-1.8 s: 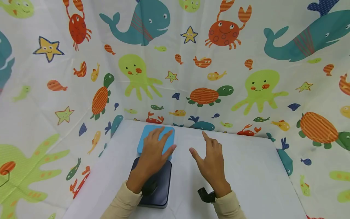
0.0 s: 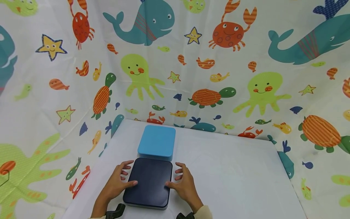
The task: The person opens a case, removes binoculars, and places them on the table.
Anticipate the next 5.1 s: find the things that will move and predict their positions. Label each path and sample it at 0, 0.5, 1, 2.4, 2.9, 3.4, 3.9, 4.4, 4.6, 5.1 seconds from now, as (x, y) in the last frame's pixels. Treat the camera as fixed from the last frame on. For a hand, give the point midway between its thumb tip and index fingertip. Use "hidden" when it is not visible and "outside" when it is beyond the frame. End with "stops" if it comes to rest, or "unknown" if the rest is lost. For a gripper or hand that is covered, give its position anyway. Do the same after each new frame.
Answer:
dark navy square lid: (148, 182) (148, 182) (148, 182) (163, 178) (181, 181) (196, 183) (204, 187) (204, 190) (203, 191) (202, 193)
left hand: (132, 171) (132, 173) (132, 173) (145, 170) (163, 172) (178, 174) (186, 176) (187, 180) (186, 182) (185, 184)
right hand: (167, 173) (165, 176) (165, 178) (180, 173) (199, 177) (213, 181) (220, 184) (219, 189) (218, 191) (217, 191)

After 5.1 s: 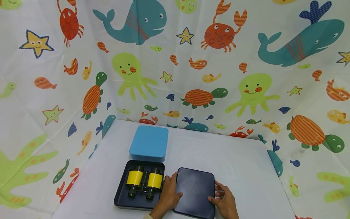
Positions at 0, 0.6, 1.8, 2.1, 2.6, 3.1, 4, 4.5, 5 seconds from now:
left hand: (177, 184) (177, 185) (166, 169) (154, 168) (138, 169) (130, 174) (129, 179) stops
right hand: (209, 191) (209, 192) (185, 168) (174, 168) (158, 172) (151, 178) (150, 182) stops

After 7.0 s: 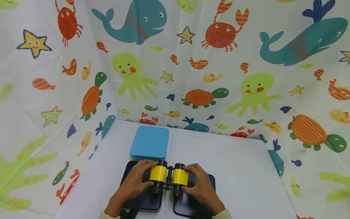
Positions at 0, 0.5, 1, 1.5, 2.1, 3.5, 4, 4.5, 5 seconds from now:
yellow and black binoculars: (170, 178) (183, 181) (196, 183) (208, 187) (222, 191) (238, 196) (240, 197) stops
left hand: (153, 174) (167, 175) (181, 178) (194, 180) (208, 184) (226, 189) (227, 191) (228, 192) (225, 185)
right hand: (179, 178) (193, 181) (207, 186) (218, 190) (232, 194) (249, 200) (252, 202) (253, 202) (248, 189)

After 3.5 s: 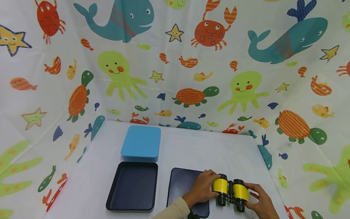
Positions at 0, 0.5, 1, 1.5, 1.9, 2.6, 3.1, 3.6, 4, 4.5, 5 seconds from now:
left hand: (218, 186) (220, 188) (221, 189) (218, 182) (207, 172) (183, 158) (165, 152) (149, 148) (138, 145) (130, 143) (126, 143)
right hand: (241, 195) (243, 197) (244, 197) (240, 184) (228, 169) (203, 156) (184, 148) (166, 144) (158, 143) (155, 144) (153, 145)

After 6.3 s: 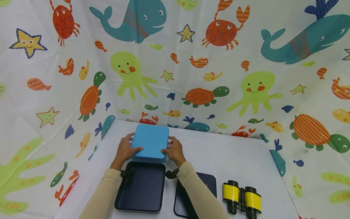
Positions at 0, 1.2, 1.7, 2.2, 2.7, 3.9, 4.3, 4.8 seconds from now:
light blue square lid: (150, 141) (169, 139) (180, 140) (190, 142) (195, 145) (196, 149) stops
left hand: (134, 140) (153, 138) (165, 138) (175, 140) (180, 142) (181, 148) stops
right hand: (162, 144) (182, 143) (192, 145) (202, 147) (207, 149) (207, 154) stops

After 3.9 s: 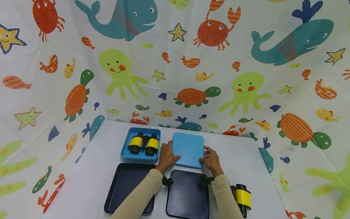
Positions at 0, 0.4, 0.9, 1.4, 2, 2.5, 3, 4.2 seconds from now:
left hand: (173, 148) (173, 150) (173, 150) (173, 150) (176, 144) (164, 136) (148, 135) (134, 141)
right hand: (199, 154) (198, 155) (198, 155) (198, 155) (190, 145) (174, 138) (159, 137) (148, 142)

